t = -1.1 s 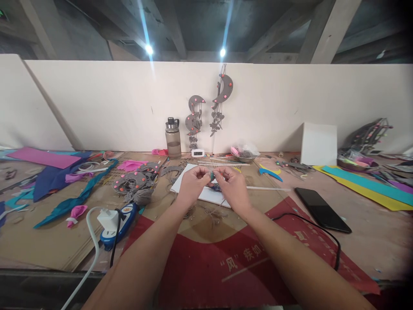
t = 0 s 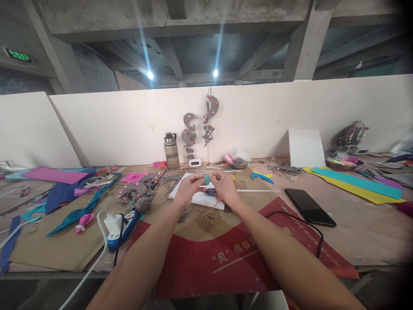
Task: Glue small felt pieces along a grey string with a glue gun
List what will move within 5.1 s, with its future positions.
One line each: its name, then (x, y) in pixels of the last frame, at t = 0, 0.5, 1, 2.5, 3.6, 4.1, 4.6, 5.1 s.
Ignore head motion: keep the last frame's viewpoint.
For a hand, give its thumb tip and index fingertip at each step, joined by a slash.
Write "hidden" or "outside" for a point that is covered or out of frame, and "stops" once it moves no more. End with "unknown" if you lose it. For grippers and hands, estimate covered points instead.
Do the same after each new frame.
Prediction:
blue hot glue gun: (212, 192) (212, 192) (212, 192) (212, 192) (216, 192) (219, 167) (213, 170) (214, 172)
teal felt piece with grey string: (206, 180) (206, 181) (205, 183) (173, 173) (185, 168) (185, 169) (193, 172) (195, 173)
left hand: (205, 180)/(206, 178) (205, 181)/(205, 181) (204, 183)/(204, 186) (172, 171)/(169, 173) (182, 167)/(182, 168) (184, 168)/(183, 169) (191, 171)/(190, 172) (193, 172)/(192, 173)
right hand: (211, 175)/(209, 177) (209, 179)/(206, 180) (208, 181)/(206, 182) (201, 180)/(199, 185) (220, 200)/(225, 200) (213, 179)/(217, 172) (212, 181)/(213, 173) (212, 182)/(213, 172)

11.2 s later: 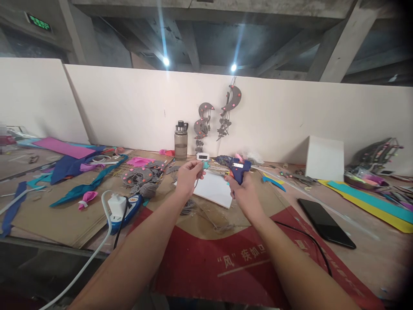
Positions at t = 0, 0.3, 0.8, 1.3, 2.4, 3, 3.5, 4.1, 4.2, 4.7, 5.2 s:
blue hot glue gun: (230, 175) (230, 177) (222, 191) (227, 191) stops
teal felt piece with grey string: (206, 165) (206, 164) (213, 168) (218, 176) (220, 177) (220, 174) (221, 178) stops
left hand: (205, 163)/(203, 164) (204, 163)/(203, 164) (210, 169)/(212, 167) (215, 175)/(218, 173) (218, 176)/(219, 176) (217, 174)/(217, 176) (218, 176)/(219, 177) (220, 177)/(220, 177) (221, 177)/(220, 177) (222, 176)/(220, 178) (218, 171)/(221, 177)

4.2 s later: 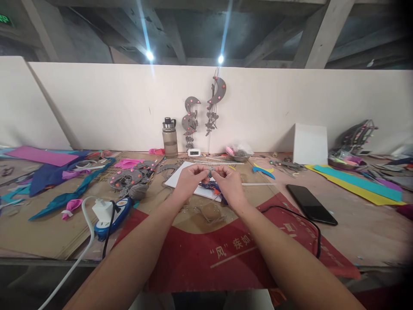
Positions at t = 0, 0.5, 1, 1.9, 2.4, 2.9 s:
teal felt piece with grey string: (210, 174) (211, 175) (211, 173) (211, 174) (207, 172) (202, 168)
left hand: (209, 171)/(209, 172) (210, 170)/(209, 173) (206, 165)/(210, 172) (212, 172)/(210, 173) (207, 169)/(206, 170) (202, 165)/(201, 166)

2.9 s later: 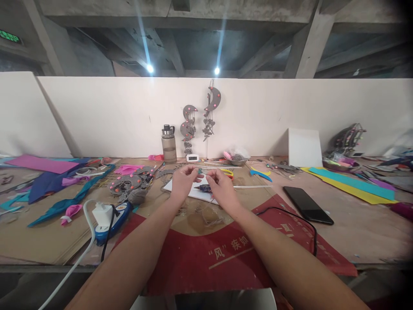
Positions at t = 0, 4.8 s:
teal felt piece with grey string: (200, 171) (189, 167)
left hand: (199, 168)/(198, 169) (189, 162)/(187, 166)

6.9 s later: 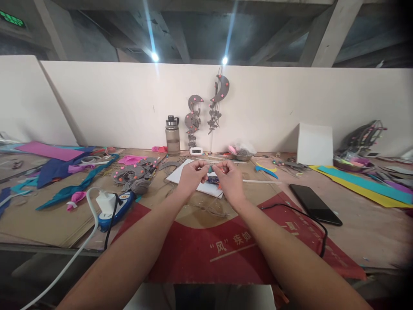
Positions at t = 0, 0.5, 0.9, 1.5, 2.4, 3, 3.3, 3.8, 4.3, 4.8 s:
small teal felt star: (190, 168) (190, 168) (190, 168) (190, 168) (201, 169) (209, 170) (211, 171) (211, 170) (211, 174) hidden
left hand: (210, 166)/(210, 167) (212, 169)/(212, 170) (202, 162)/(201, 166) (189, 163)/(179, 168) unknown

